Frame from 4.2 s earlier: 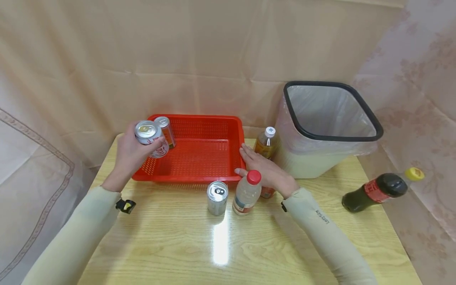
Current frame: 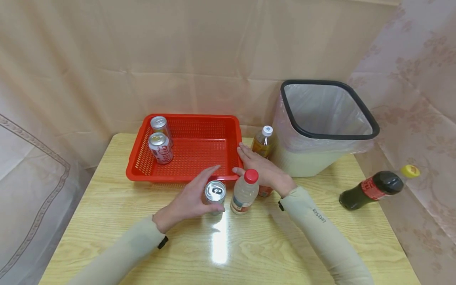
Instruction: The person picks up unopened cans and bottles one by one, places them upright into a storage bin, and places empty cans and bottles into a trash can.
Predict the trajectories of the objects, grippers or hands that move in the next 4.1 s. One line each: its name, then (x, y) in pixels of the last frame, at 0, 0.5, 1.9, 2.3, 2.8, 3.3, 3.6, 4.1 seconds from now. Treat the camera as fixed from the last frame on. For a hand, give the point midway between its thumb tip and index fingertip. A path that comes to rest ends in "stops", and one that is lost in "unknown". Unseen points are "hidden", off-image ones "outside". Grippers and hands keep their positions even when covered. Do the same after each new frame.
tall silver can with black tab: (215, 197) (216, 197) (204, 190) (187, 176) (159, 153) (150, 150) (150, 154) (152, 158)
left hand: (223, 187) (226, 190) (211, 182) (193, 166) (159, 140) (150, 138) (152, 143) (154, 150)

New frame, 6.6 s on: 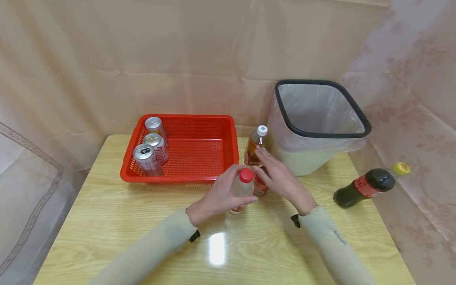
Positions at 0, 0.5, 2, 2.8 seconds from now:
clear water bottle with red cap: (242, 191) (242, 191) (186, 146) (179, 121)
left hand: (254, 184) (251, 185) (193, 130) (184, 107)
right hand: (255, 160) (254, 161) (230, 166) unknown

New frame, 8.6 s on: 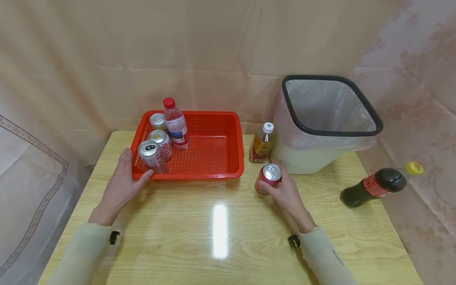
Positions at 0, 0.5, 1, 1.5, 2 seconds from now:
red cola can: (269, 178) (269, 177) (259, 163) (229, 148) (196, 143)
right hand: (267, 174) (268, 172) (258, 157) (221, 140) (191, 137)

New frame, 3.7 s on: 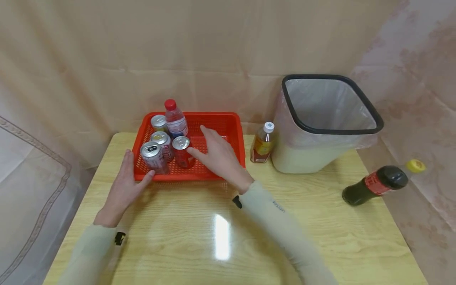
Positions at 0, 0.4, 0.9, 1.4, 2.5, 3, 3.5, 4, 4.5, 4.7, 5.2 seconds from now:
amber tea bottle with white cap: (263, 144) (263, 144) (263, 144) (263, 143) (259, 152) (260, 164) (263, 173) (263, 173) (264, 172) (270, 166) (261, 151)

